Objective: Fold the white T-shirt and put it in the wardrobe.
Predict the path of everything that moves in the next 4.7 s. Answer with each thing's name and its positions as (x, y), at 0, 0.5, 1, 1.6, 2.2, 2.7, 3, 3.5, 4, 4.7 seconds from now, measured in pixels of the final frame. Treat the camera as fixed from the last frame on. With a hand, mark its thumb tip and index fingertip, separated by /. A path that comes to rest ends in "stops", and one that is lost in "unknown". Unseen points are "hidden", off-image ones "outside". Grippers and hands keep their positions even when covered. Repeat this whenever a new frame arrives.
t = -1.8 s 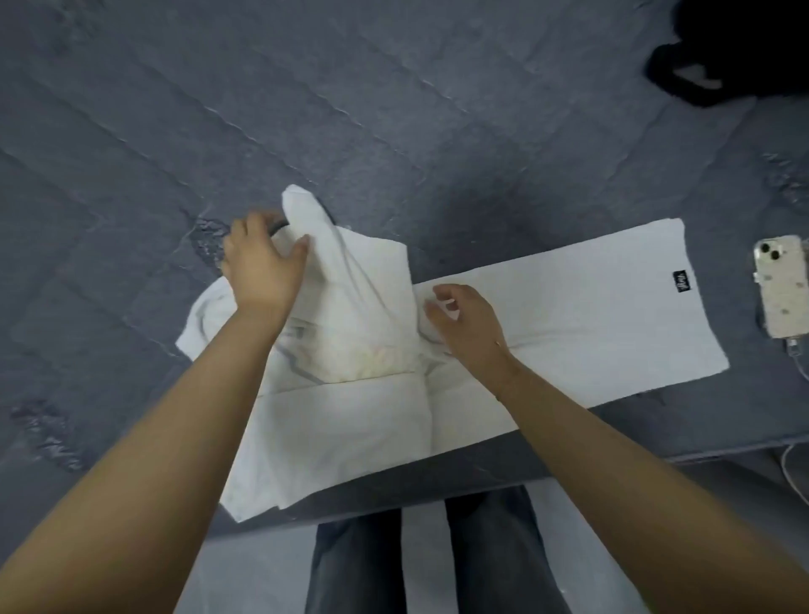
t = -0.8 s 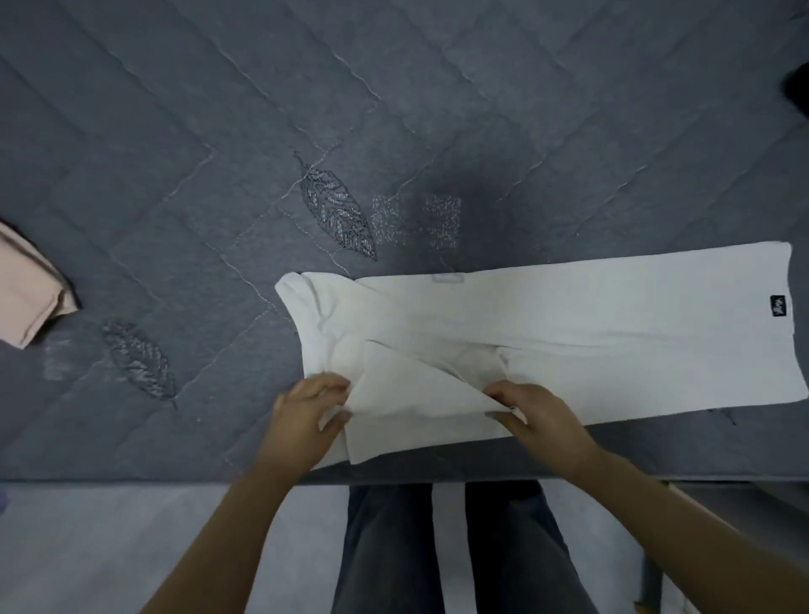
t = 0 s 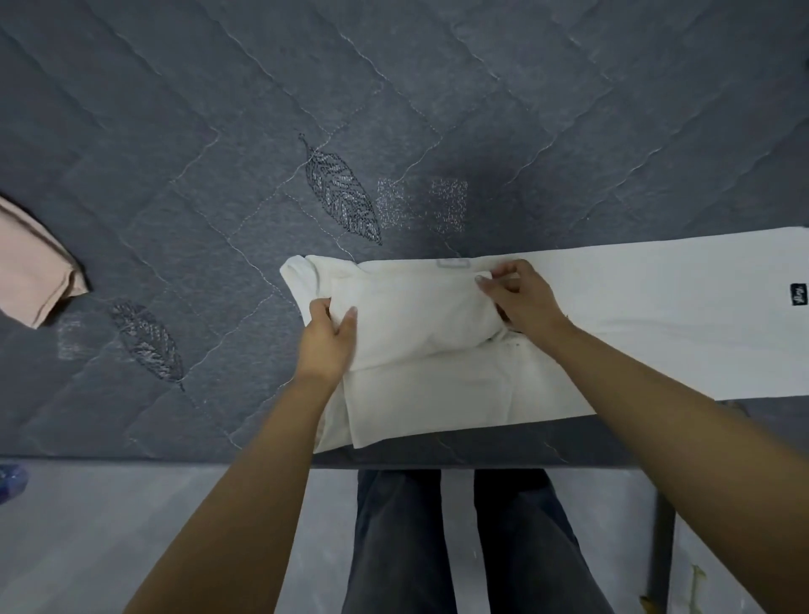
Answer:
white T-shirt: (544, 339) (545, 332) (546, 333) (551, 339) (540, 333) (553, 330) (601, 349) (625, 344) (541, 370) (433, 345)
left hand: (351, 307)/(334, 307) (350, 330)/(312, 297) (364, 355)/(360, 369) (401, 358)/(366, 339) (557, 357)/(563, 312) (669, 350)/(673, 325) (771, 257)/(748, 230) outside (635, 266)/(648, 258) (299, 292)/(319, 292)
right hand: (476, 277)/(490, 278) (487, 303)/(498, 317) (552, 348)/(542, 354) (599, 331)/(585, 331) (748, 306)/(726, 304) (806, 336)/(795, 342) (800, 393)/(778, 398) outside (681, 450)/(682, 448) (323, 453)/(322, 431)

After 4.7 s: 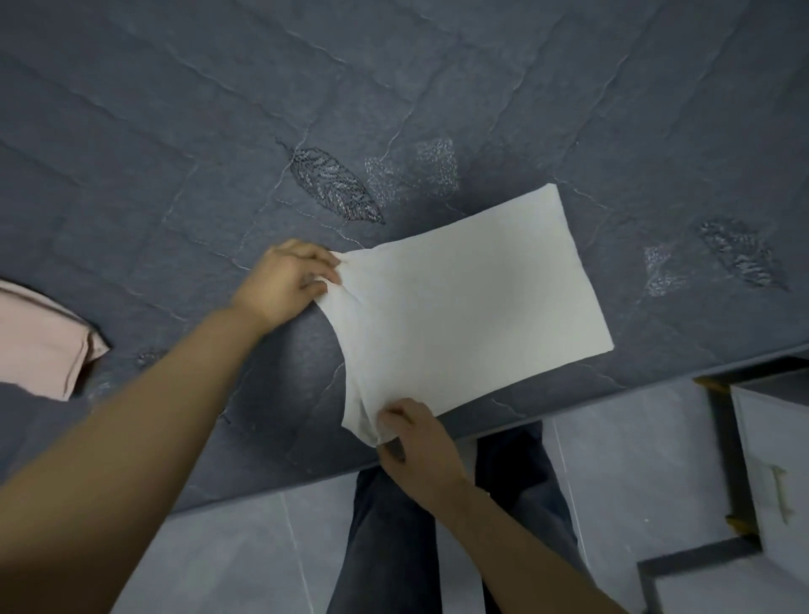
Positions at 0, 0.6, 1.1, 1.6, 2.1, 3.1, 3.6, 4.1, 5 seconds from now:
white T-shirt: (461, 310) (474, 301) (594, 411) (465, 305) (461, 300) (459, 313) (472, 311) (588, 431) hidden
left hand: (317, 290)/(338, 285) (363, 286)/(350, 255) (369, 237)/(431, 264) (390, 331)/(375, 312) (366, 388)/(355, 390) (413, 203)/(416, 217) (414, 178)/(420, 198) (214, 468)/(319, 421) unknown
right hand: (387, 441)/(378, 421) (427, 390)/(412, 370) (782, 329)/(709, 343) (540, 350)/(531, 359) (498, 420)/(494, 428) (550, 250)/(541, 256) (575, 215)/(559, 220) outside/(703, 251) unknown

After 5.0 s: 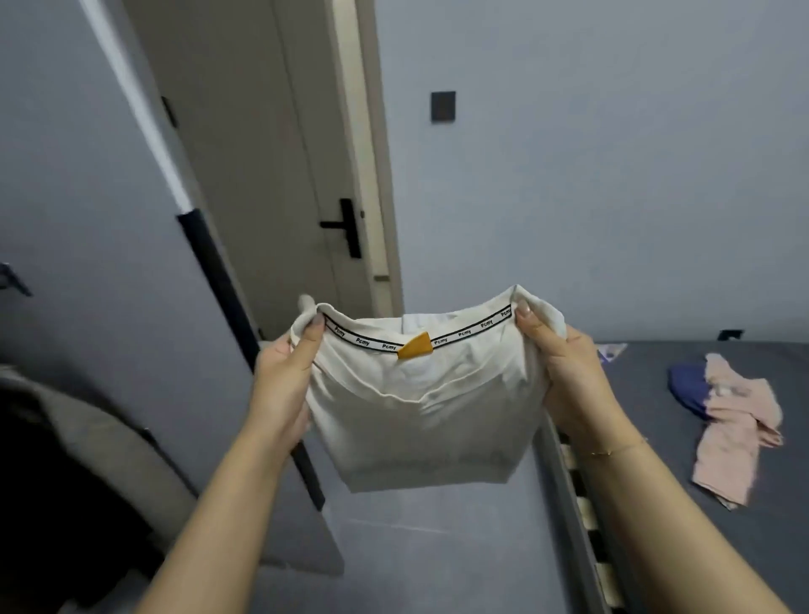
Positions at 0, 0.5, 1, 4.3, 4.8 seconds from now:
white T-shirt: (427, 405) outside outside hidden hidden
left hand: (324, 316)/(341, 322) outside unknown
right hand: (517, 304)/(503, 301) (49, 144)/(40, 158) outside unknown

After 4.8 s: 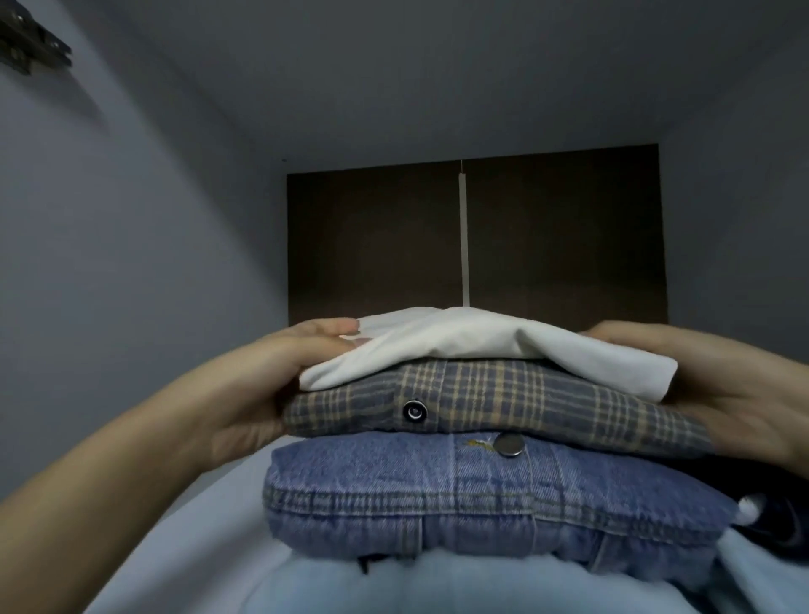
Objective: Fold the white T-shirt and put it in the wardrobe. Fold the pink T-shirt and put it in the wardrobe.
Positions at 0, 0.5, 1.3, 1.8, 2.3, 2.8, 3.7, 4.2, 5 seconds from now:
white T-shirt: (480, 339) (482, 346) (493, 295) (491, 358) (499, 375) (492, 416) hidden hidden hidden
folded plaid shirt: (490, 403) (490, 403) (501, 366) (508, 431) (517, 471) (517, 471) hidden hidden hidden
left hand: (376, 363)/(386, 336) (332, 340)/(336, 333) (400, 371)/(382, 352) (368, 375)/(412, 374) (338, 423)/(437, 355) outside/(614, 524) unknown

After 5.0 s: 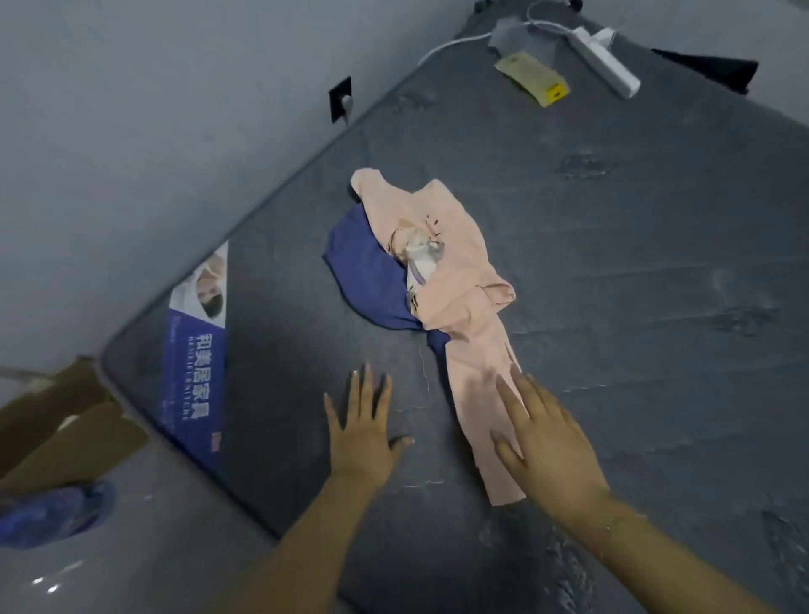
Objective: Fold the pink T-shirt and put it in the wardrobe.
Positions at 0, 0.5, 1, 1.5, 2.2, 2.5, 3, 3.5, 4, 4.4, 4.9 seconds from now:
pink T-shirt: (455, 291) (441, 292) (550, 397) (672, 493) outside outside outside outside outside hidden hidden
blue garment with leaf pattern: (369, 276) (369, 276) (403, 385) (451, 318) (417, 298) stops
left hand: (412, 427)/(384, 373) (420, 438)/(385, 380) (408, 412)/(406, 404) (490, 307)/(503, 306) outside (661, 551)/(633, 516) (632, 583)/(607, 563) outside/(655, 607) outside outside unknown
right hand: (491, 423)/(501, 365) (426, 295)/(419, 264) (554, 428)/(549, 453) (683, 530)/(666, 519) outside outside (676, 482)/(670, 465) outside outside unknown

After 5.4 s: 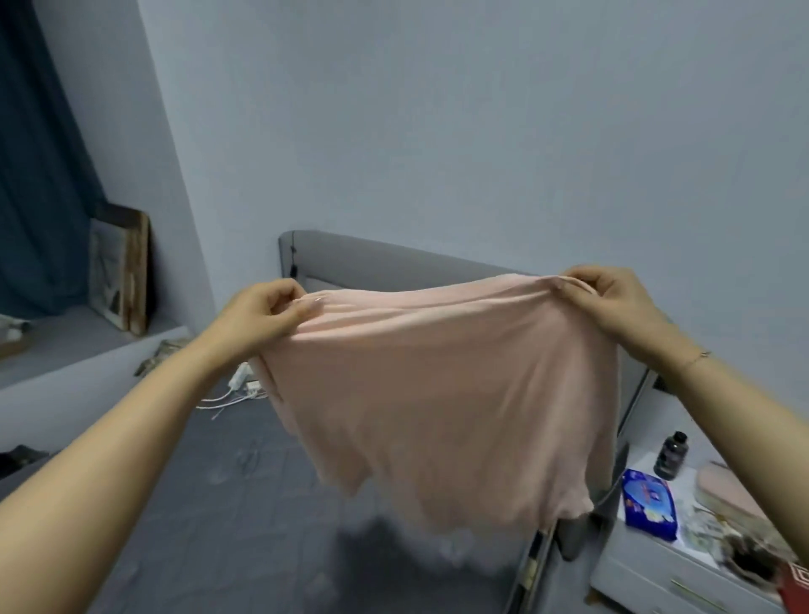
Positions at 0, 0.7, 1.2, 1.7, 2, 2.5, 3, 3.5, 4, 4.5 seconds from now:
pink T-shirt: (449, 399) (412, 477) outside (434, 482) (466, 403) (383, 437) outside outside outside (344, 596)
left hand: (318, 300)/(302, 317) (290, 342)/(299, 343) (205, 470)/(210, 470) (367, 387)/(353, 401) (415, 358)/(411, 367) (330, 479)/(325, 479) outside outside outside outside
right hand: (551, 283)/(544, 295) (559, 290)/(548, 291) (480, 429)/(532, 426) (516, 339)/(518, 353) (490, 294)/(490, 303) (286, 359)/(288, 369) outside outside outside (441, 554)/(438, 562)

